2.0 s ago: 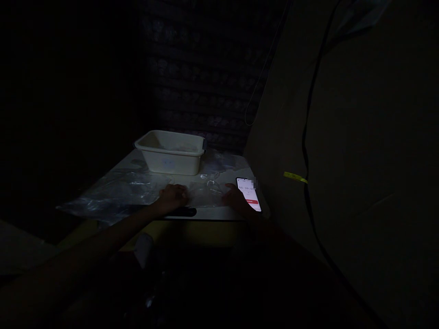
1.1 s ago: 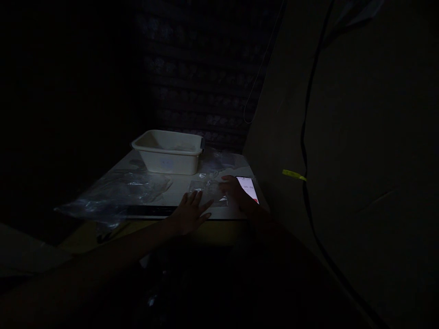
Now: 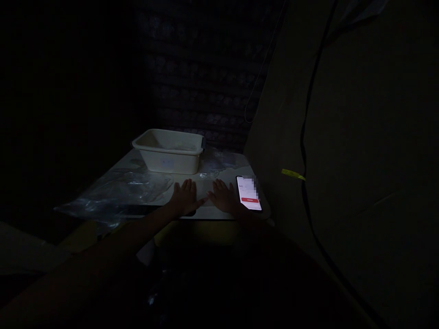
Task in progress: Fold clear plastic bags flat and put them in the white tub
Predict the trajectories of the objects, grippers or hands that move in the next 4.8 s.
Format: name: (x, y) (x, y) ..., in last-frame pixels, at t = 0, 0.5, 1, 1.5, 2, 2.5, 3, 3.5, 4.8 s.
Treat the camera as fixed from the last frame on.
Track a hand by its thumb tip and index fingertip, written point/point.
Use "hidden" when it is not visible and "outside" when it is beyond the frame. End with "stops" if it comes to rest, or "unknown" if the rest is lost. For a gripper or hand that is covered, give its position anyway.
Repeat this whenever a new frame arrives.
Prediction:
clear plastic bag: (204, 190) (213, 188) (217, 189) (196, 190) (197, 197) (203, 190) (204, 198) (200, 198) (200, 198)
left hand: (204, 200)/(195, 184) (209, 206)/(206, 206) (208, 196)/(207, 199) unknown
right hand: (208, 194)/(211, 184) (223, 181)/(222, 177) (229, 175)/(223, 175) (222, 177)/(212, 181) (214, 187)/(211, 186) (216, 190)/(214, 187) (217, 192)/(215, 189) (203, 194)/(200, 185) (200, 197)/(209, 187)

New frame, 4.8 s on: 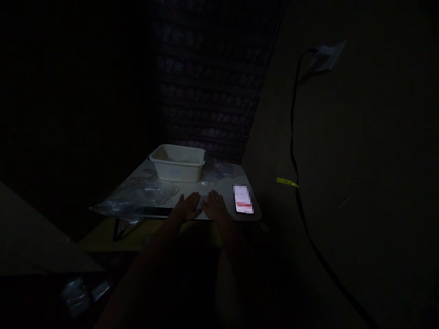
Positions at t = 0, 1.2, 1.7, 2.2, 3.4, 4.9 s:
clear plastic bag: (202, 203) (208, 202) (210, 202) (198, 198) (200, 204) (208, 166)
left hand: (201, 209)/(200, 197) (208, 224)/(209, 204) (202, 220)/(204, 219) (192, 194)/(191, 196) (193, 203)/(196, 200) (168, 178)/(171, 178)
right hand: (202, 202)/(209, 193) (213, 194)/(217, 188) (223, 191)/(223, 186) (214, 194)/(208, 198) (207, 200)/(206, 199) (212, 162)/(211, 163)

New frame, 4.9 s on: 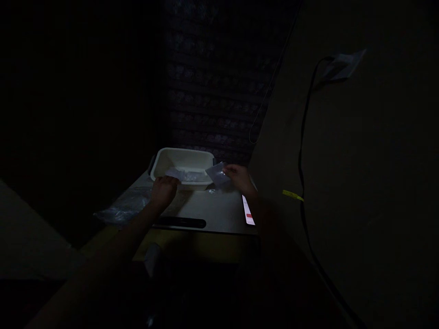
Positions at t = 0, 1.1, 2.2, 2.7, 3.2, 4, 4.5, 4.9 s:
clear plastic bag: (217, 174) (193, 179) (193, 180) (194, 170) (194, 175) (189, 179) (190, 179) (197, 170)
left hand: (176, 185)/(178, 184) (175, 190)/(176, 191) (177, 190)/(178, 191) (179, 180)/(181, 174) (180, 187)/(179, 186) (180, 190)/(180, 190) (180, 189)/(180, 189) (178, 180)/(180, 173)
right hand: (222, 170)/(221, 171) (201, 183)/(199, 176) (196, 175)/(194, 170) (204, 168)/(204, 167) (200, 169)/(199, 167) (187, 179)/(188, 184) (190, 176)/(190, 180) (211, 164)/(209, 169)

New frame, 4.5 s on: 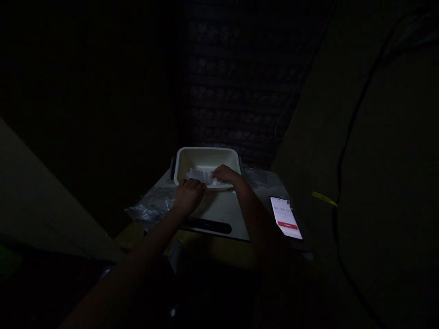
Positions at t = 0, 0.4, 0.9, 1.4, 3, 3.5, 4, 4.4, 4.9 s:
clear plastic bag: (213, 178) (221, 169) hidden hidden hidden hidden hidden hidden hidden
clear plastic bag: hidden hidden hidden (191, 196) (239, 191) (252, 189) (252, 189) (232, 196) (233, 200)
left hand: (204, 189)/(203, 189) (202, 180)/(204, 172) (197, 173)/(197, 160) (184, 184)/(188, 182) (220, 191)/(218, 174) (239, 188)/(239, 182) (239, 181)/(239, 183) (224, 178)/(225, 182) (219, 179)/(218, 181)
right hand: (213, 175)/(213, 179) (237, 162)/(234, 168) (253, 185)/(251, 190) (208, 197)/(206, 198) (268, 184)/(266, 175) (281, 175)/(277, 171) (279, 176)/(276, 165) (252, 190)/(249, 184) (263, 189)/(261, 183)

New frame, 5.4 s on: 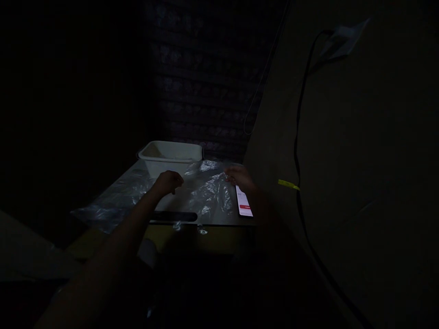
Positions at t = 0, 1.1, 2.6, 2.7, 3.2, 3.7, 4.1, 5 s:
clear plastic bag: (204, 195) (197, 199) (198, 203) (198, 203) (191, 203) stops
left hand: (183, 183)/(183, 184) (179, 203)/(179, 204) (201, 240)/(202, 237) (204, 240)/(202, 235) (207, 248)/(204, 247) (210, 240)/(220, 230) (207, 236)/(211, 232) (203, 244)/(204, 242)
right hand: (225, 171)/(225, 172) (221, 205)/(215, 205) (219, 187)/(217, 185) (217, 188)/(215, 188) (209, 193)/(209, 192) (206, 190)/(205, 192) (209, 197)/(211, 199) (206, 199)/(209, 202)

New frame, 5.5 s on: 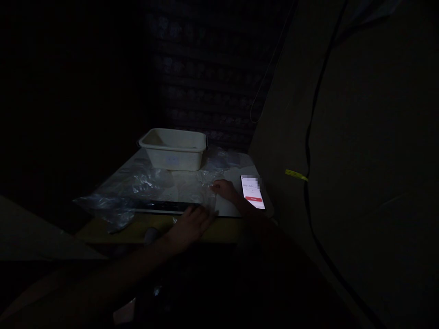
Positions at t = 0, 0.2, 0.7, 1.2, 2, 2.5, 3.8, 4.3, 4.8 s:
left hand: (205, 228)/(213, 217) (202, 234)/(202, 224) (199, 228)/(207, 219) (206, 230)/(204, 229) (215, 233)/(223, 223) (176, 187)/(178, 183) (180, 184)/(182, 175) (183, 190)/(188, 183) (190, 201)/(194, 200)
right hand: (210, 188)/(213, 191) (211, 187)/(212, 190) (209, 188)/(211, 189) (208, 189)/(211, 191) (206, 189)/(212, 188) (208, 190)/(211, 190) (198, 198)/(193, 198) (219, 191)/(211, 189) (211, 191)/(201, 184)

